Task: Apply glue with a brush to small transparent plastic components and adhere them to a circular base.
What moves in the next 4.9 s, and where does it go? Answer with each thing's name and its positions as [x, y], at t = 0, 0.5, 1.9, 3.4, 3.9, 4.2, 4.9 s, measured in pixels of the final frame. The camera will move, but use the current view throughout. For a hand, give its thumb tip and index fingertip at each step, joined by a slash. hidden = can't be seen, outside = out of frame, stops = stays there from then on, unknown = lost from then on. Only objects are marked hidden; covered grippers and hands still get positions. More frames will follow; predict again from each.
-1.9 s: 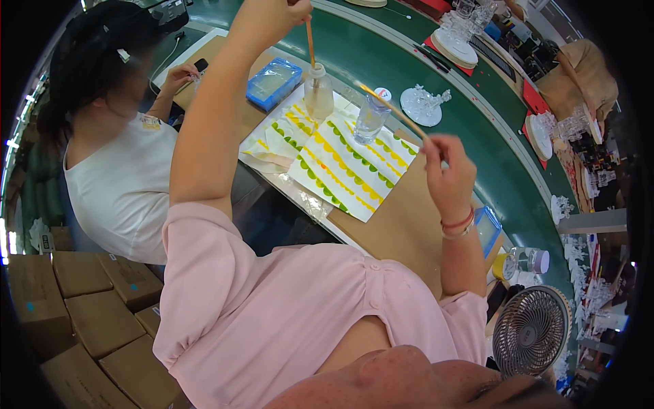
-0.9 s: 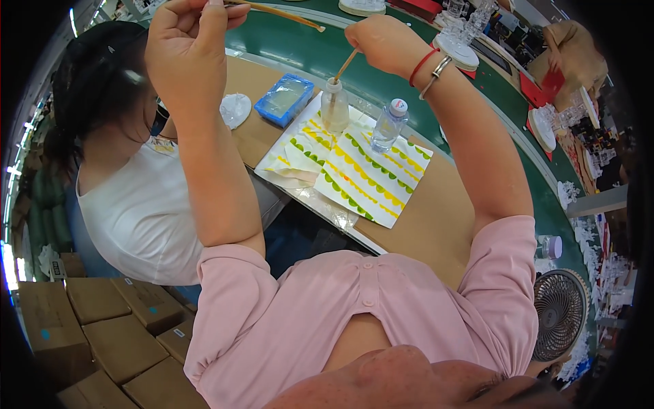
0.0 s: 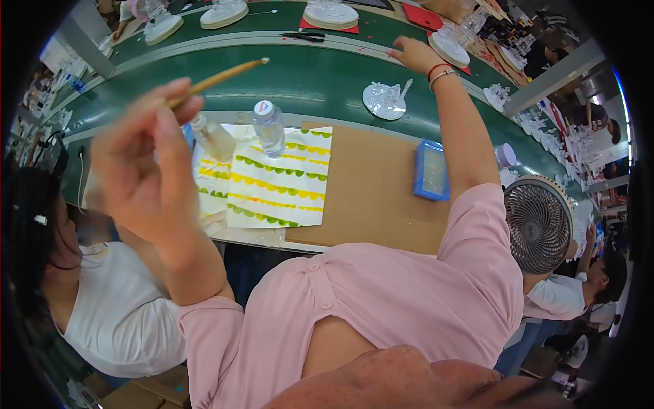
wooden glue brush: [215, 80] [318, 136] [295, 214] [311, 208] [318, 219] [323, 218] [324, 212]
clear plastic ornament on white round base: [385, 100] [393, 97] [372, 174] stops
left hand: [163, 115]/[148, 102] [293, 180]/[294, 168] [266, 233]/[262, 223] [265, 199]/[269, 187] [282, 203]/[284, 196] [282, 202]/[285, 197] [291, 217]/[292, 205]
right hand: [384, 51]/[392, 43] [415, 79]/[417, 77] [309, 227]/[308, 242] [333, 227]/[336, 236] [335, 234]/[338, 231] [340, 230]/[346, 227] [348, 229]/[343, 230]

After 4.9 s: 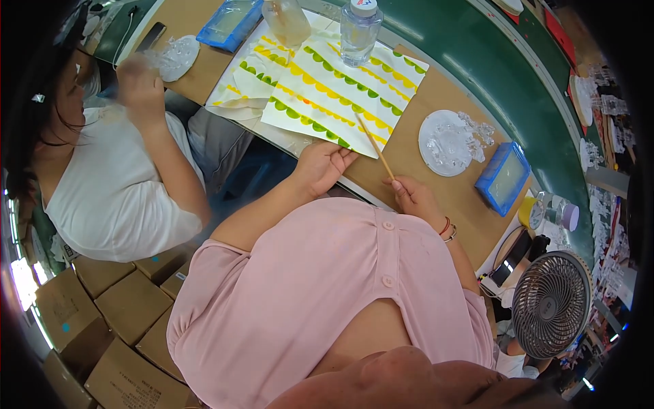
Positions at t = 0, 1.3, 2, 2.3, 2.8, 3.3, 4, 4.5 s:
wooden glue brush: [377, 150] [388, 159] [420, 164] [491, 229] [512, 251] [521, 228] [520, 209] [517, 202]
clear plastic ornament on white round base: [450, 142] [450, 142] [450, 142] [450, 142] [453, 146] [445, 178] [454, 175] [447, 174]
white sheet with yellow and green scalloped stripes: [343, 99] [341, 95] [347, 82] [340, 94] stops
left hand: [339, 137]/[346, 125] [341, 127]/[349, 120] [340, 126]/[354, 124] [390, 185]/[388, 206] [476, 121]/[481, 111] [441, 159]/[449, 145] [434, 155]/[443, 145] [420, 161]/[427, 155]
right hand: [394, 182]/[387, 180] [407, 187]/[399, 192] [435, 206]/[436, 203] [493, 269]/[501, 261] [521, 283]/[525, 281] [531, 236]/[529, 237] [531, 206]/[531, 211] [534, 200]/[530, 204]

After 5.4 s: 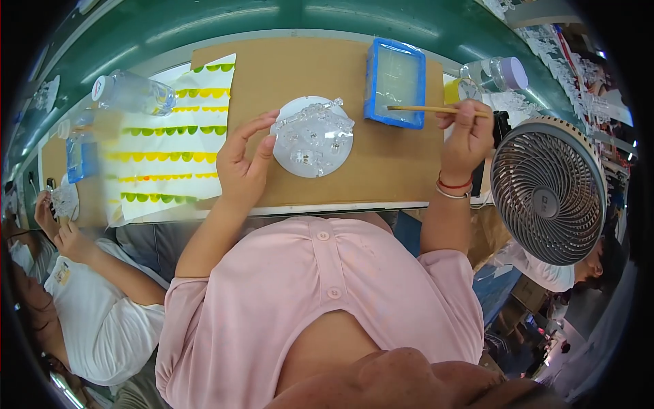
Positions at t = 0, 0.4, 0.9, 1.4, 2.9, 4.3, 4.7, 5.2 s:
wooden glue brush: [435, 109] [425, 156] [356, 168] [351, 158] [311, 158] [420, 117] [406, 168] [317, 167]
left hand: [273, 136]/[273, 120] [285, 128]/[284, 110] [285, 127]/[285, 112] [286, 127]/[288, 113] [295, 126]/[297, 113] [290, 127]/[294, 115] [289, 128]/[287, 109] [288, 129]/[295, 116]
right hand: [460, 103]/[454, 103] [478, 167]/[469, 155] [358, 171]/[368, 166] [351, 165]/[359, 161] [325, 180]/[322, 172] [440, 119]/[440, 115] [434, 191]/[437, 170] [315, 183]/[323, 173]

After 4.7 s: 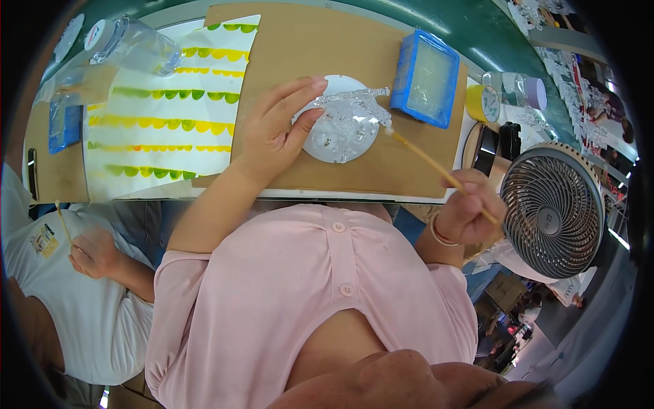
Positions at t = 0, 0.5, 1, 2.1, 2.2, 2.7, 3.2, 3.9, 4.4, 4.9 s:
wooden glue brush: [441, 172] [345, 154] [352, 126] [394, 141] [395, 148] [422, 137] [420, 154] [409, 126] [420, 150] [467, 178]
left hand: [317, 106]/[322, 85] [316, 108]/[328, 95] [316, 109]/[333, 95] [322, 103]/[334, 94] [327, 101]/[337, 92] [324, 99]/[344, 88] [321, 99]/[340, 90] [324, 100]/[340, 91] [326, 99]/[339, 86] outside
right hand: [468, 200]/[469, 179] [340, 171]/[353, 162] [348, 133]/[353, 128] [401, 147]/[403, 143] [403, 151]/[404, 147] [424, 135]/[427, 133] [434, 155]/[434, 151] [432, 123]/[427, 118] [438, 153]/[437, 145] [497, 204]/[494, 189]

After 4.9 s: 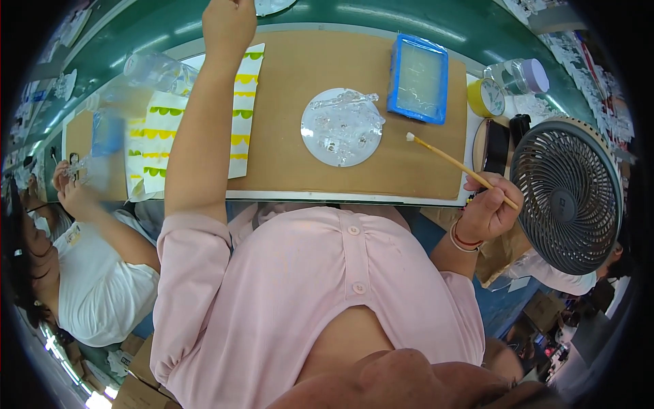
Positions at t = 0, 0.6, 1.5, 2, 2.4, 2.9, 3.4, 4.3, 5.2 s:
wooden glue brush: [462, 168] [445, 117] [456, 115] [420, 134] [414, 126] [409, 144] [407, 155] [411, 150] [405, 165]
left hand: outside [327, 115]/[325, 94] [312, 113]/[308, 101] [307, 114]/[305, 104] [306, 115]/[302, 106] [309, 124]/[337, 74] [301, 141]/[338, 95] [319, 162]/[331, 108] [335, 167]/[325, 114]
right hand: [495, 190]/[494, 177] [462, 118]/[462, 117] [466, 114]/[467, 114] [435, 136]/[437, 131] [428, 126]/[429, 125] [422, 143]/[425, 140] [418, 156]/[419, 152] [428, 152]/[427, 149] [420, 164]/[422, 162]

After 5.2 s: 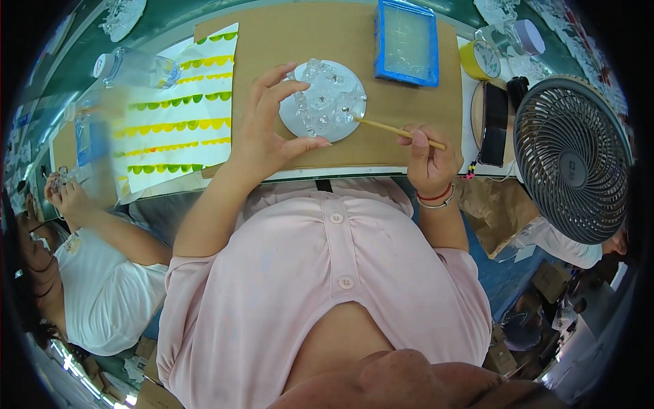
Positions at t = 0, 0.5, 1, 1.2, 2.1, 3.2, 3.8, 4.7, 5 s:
wooden glue brush: [399, 131] [389, 139] [396, 138] [395, 144] [387, 151] [444, 84] [443, 75] [393, 149] [391, 145]
clear plastic ornament on white round base: [123, 17] [123, 17] [123, 17] [123, 17] hidden outside [278, 17] [268, 36] [268, 36]
left hand: [322, 141]/[303, 83] [333, 139]/[302, 85] [324, 140]/[312, 81] [334, 138]/[316, 87] [301, 122]/[296, 107] outside [280, 6]/[277, 1] [312, 134]/[310, 98] [307, 135]/[299, 123]
right hand: [415, 129]/[417, 126] [406, 140]/[406, 136] [408, 144]/[409, 142] [411, 145]/[414, 141] [398, 150]/[402, 149] [468, 90]/[469, 81] [457, 75]/[462, 72] [410, 156]/[416, 152] [404, 150]/[411, 147]

